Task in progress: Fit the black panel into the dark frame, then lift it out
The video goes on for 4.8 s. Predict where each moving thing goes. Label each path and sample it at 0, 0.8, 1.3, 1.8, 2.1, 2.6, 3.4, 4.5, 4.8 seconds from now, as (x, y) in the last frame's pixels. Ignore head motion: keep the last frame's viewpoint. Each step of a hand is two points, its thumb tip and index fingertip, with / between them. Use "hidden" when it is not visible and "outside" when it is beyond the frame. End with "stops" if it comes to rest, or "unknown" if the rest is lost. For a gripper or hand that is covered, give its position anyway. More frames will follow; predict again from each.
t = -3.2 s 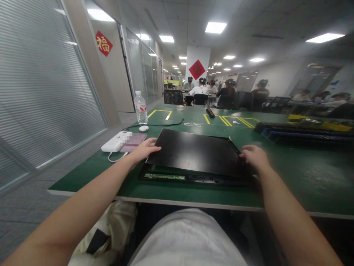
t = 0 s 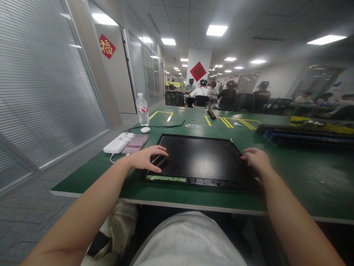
left hand: (161, 172)/(168, 157) (158, 174)/(170, 158) (156, 172)/(169, 159) (162, 159)/(164, 152) (156, 151)/(160, 149) (154, 152)/(161, 148) (161, 169)/(168, 151) (162, 166)/(168, 154) (160, 153)/(162, 147)

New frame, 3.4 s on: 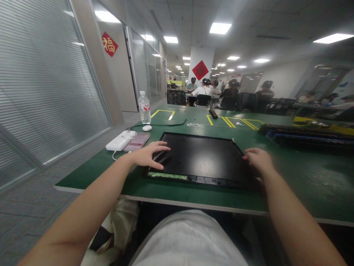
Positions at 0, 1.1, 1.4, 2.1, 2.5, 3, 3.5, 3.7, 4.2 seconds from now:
left hand: (162, 168)/(169, 150) (164, 164)/(170, 153) (162, 152)/(164, 146) (159, 149)/(164, 139) (162, 148)/(161, 138) stops

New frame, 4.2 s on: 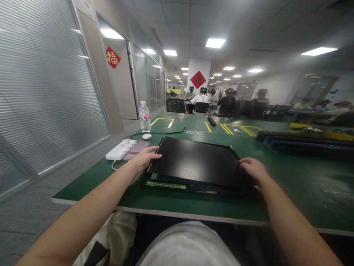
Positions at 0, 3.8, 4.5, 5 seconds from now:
black glossy panel: (197, 160) (255, 149) (256, 151) (251, 150)
left hand: (164, 157)/(162, 148) (163, 148)/(164, 149) (168, 158)/(167, 154) (166, 163)/(167, 159)
right hand: (242, 165)/(239, 163) (279, 157)/(285, 157) (275, 159)/(282, 159) (266, 160)/(270, 158)

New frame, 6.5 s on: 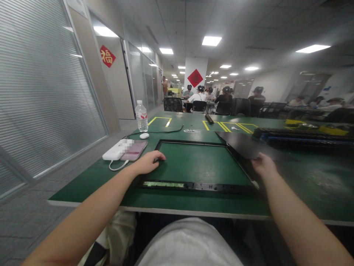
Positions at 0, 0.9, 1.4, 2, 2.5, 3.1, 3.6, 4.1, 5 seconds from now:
black glossy panel: (244, 146) (242, 142) (224, 142) (205, 149) (201, 150) (191, 150) (188, 150) (189, 152) (192, 157)
left hand: (157, 164)/(165, 161) (156, 162)/(165, 159) (162, 151)/(162, 145) (158, 145)/(162, 146) (155, 144)/(157, 140) (153, 145)/(154, 137) (152, 144)/(151, 137) (155, 147)/(152, 141) (161, 152)/(155, 146)
right hand: (257, 154)/(258, 150) (262, 151)/(266, 148) (262, 149)/(261, 147) (251, 150)/(252, 148) (244, 152)/(244, 150) (245, 146)/(233, 149) (253, 145)/(239, 146) (250, 147)/(238, 148) (247, 148)/(240, 150)

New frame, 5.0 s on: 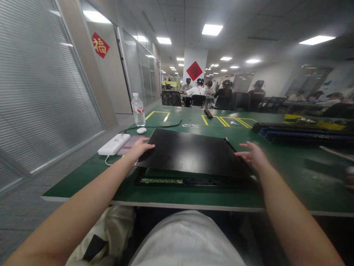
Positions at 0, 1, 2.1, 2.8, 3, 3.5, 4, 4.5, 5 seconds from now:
left hand: (158, 147)/(152, 140) (160, 150)/(156, 143) (159, 152)/(160, 143) (159, 154)/(160, 144) (159, 153)/(160, 145) (158, 153)/(158, 145) (160, 152)/(158, 144) (159, 145)/(160, 139) (160, 148)/(159, 144)
right hand: (246, 143)/(238, 145) (244, 144)/(240, 145) (239, 147)/(238, 148) (239, 150)/(237, 151) stops

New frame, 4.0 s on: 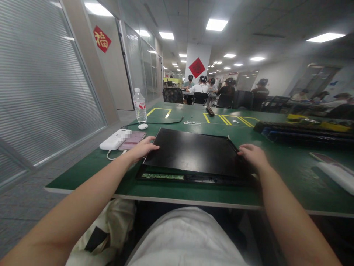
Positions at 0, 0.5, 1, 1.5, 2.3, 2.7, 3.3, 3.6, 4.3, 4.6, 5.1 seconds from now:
left hand: (161, 148)/(159, 140) (160, 142)/(161, 136) (161, 144)/(160, 141) (161, 150)/(158, 147) (160, 152)/(159, 148) (160, 152)/(158, 148) (161, 156)/(161, 147) (158, 169)/(165, 154) (155, 172)/(169, 155) (159, 165)/(166, 152) (153, 152)/(158, 150)

